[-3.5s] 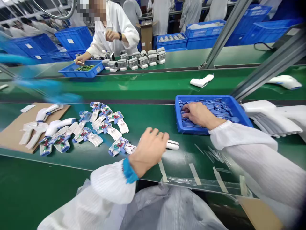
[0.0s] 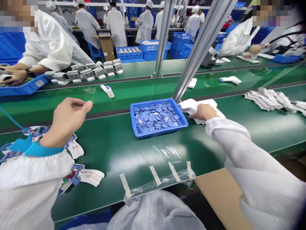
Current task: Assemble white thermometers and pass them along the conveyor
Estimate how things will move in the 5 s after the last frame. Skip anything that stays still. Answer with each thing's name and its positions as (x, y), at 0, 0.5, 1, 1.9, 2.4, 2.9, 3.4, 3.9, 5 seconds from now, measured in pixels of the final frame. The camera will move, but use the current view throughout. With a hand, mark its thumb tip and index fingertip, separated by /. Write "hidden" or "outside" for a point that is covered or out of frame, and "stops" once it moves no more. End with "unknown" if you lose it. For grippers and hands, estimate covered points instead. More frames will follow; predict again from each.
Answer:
thermometer body with electronics: (82, 176) (82, 176) (105, 166) (140, 164) (141, 169) (130, 164) (136, 164) (131, 164) (111, 146)
white thermometer cover shell: hidden hidden hidden (189, 142) (168, 151) (150, 159) (134, 166) (128, 165) (104, 146)
left hand: (92, 107)/(85, 106) (74, 157)/(73, 154) (106, 168)/(106, 167) (141, 170)/(136, 158) (136, 166)/(135, 162) (133, 160)/(138, 157) (142, 174)/(135, 163) (140, 169)/(136, 165) (111, 151)/(110, 144)

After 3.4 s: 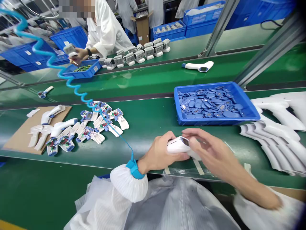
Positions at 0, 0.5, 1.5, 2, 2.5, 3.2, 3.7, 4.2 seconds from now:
thermometer body with electronics: (182, 146) (175, 146) (151, 123) (162, 130) (163, 130) (162, 142) (142, 143) (108, 84)
white thermometer cover shell: (183, 147) (175, 145) (153, 121) (163, 130) (163, 130) (163, 143) (142, 143) (107, 83)
small blue cap: hidden hidden (183, 111) (177, 116) (170, 123) hidden hidden hidden
left hand: (190, 157)/(179, 145) (187, 152)/(179, 147) (154, 129)/(153, 123) (172, 136)/(162, 137) (174, 135)/(166, 134) (157, 122)/(155, 137) (146, 119)/(143, 133) (97, 79)/(96, 84)
right hand: (183, 138)/(182, 140) (179, 119)/(180, 138) (185, 113)/(182, 111) unknown

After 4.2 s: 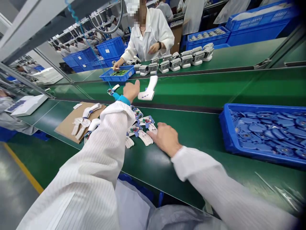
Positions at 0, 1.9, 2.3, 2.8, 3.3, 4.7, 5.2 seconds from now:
thermometer body with electronics: (149, 89) outside stops
thermometer body with electronics: (151, 127) (280, 190) (265, 189) (286, 200) (245, 185) (207, 154) (232, 143)
white thermometer cover shell: (149, 89) outside stops
white thermometer cover shell: hidden hidden (268, 192) (281, 200) (242, 184) (207, 154) (231, 142)
left hand: (138, 83)/(135, 88) (282, 178)/(263, 183) (297, 211)/(264, 181) (264, 196)/(261, 170) (266, 202)/(249, 183) (217, 163)/(217, 160) (249, 152)/(234, 151)

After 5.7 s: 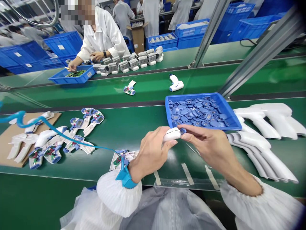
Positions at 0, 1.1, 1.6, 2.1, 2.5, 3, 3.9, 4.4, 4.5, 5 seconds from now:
thermometer body with electronics: (171, 135) (175, 146) (150, 148) (151, 121) (151, 92) stops
thermometer body with electronics: (122, 158) (122, 158) (122, 158) (122, 158) (110, 139) (183, 145) (182, 152) (171, 149) (175, 151) (166, 156)
thermometer body with electronics: (130, 88) (130, 88) (130, 88) (145, 81) (153, 77) (102, 135) stops
white thermometer cover shell: (171, 135) (176, 146) (150, 148) (151, 121) (151, 92) stops
white thermometer cover shell: hidden hidden hidden hidden hidden (260, 146) (260, 146) (196, 157) (182, 154) (165, 158)
left hand: (175, 140)/(174, 134) (167, 129)/(163, 144) (150, 123)/(146, 136) unknown
right hand: (179, 134)/(176, 127) (175, 147)/(174, 145) (152, 149)/(153, 152) unknown

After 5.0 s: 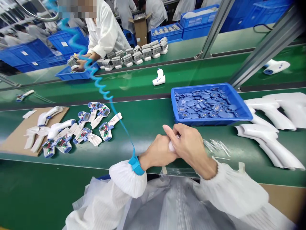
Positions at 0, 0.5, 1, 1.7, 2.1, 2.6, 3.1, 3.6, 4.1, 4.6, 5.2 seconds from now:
thermometer body with electronics: (173, 145) (166, 144) (149, 124) (164, 122) (167, 124) (155, 132) (140, 132) (133, 126) (102, 116) (134, 77) (134, 77)
thermometer body with electronics: (109, 127) (109, 127) (109, 127) (109, 127) (109, 127) (109, 127) (109, 127) (109, 127) (109, 127) (125, 119) (186, 143)
white thermometer cover shell: (173, 145) (166, 144) (149, 124) (164, 122) (168, 124) (155, 132) (140, 132) (133, 126) (103, 116) (134, 77) (134, 77)
left hand: (183, 152)/(182, 151) (178, 147)/(170, 146) (149, 131)/(151, 128) (171, 129)/(169, 125) (173, 129)/(169, 129) (153, 126)/(150, 130) (143, 115)/(137, 127) (137, 124)/(137, 123) (116, 97)/(111, 106) unknown
right hand: (165, 125)/(176, 139) (170, 115)/(171, 135) (179, 100)/(181, 101) (172, 122)/(161, 114) (177, 120)/(171, 119) (163, 130)/(163, 142) (148, 137)/(154, 143) (144, 132)/(150, 136) (135, 114)/(138, 113) (136, 123)/(138, 121) (205, 136)/(201, 142)

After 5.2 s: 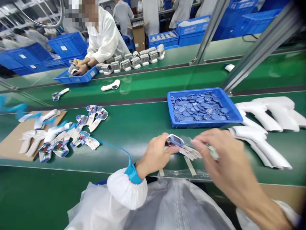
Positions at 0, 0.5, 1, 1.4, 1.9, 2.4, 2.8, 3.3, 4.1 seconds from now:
thermometer body with electronics: (182, 146) (183, 142) (182, 144) (185, 144) (170, 145) (151, 136) (153, 128) (166, 124) (163, 139)
white thermometer cover shell: (258, 139) (258, 139) (209, 147) (185, 147) (172, 144) (152, 138) (153, 129) (167, 125) (164, 140)
left hand: (179, 147)/(177, 145) (181, 141)/(177, 141) (183, 136)/(183, 141) (189, 151)/(183, 143) (179, 152)/(174, 146) (148, 144)/(145, 139) (155, 133)/(152, 130) (172, 130)/(168, 130) (155, 124)/(151, 138)

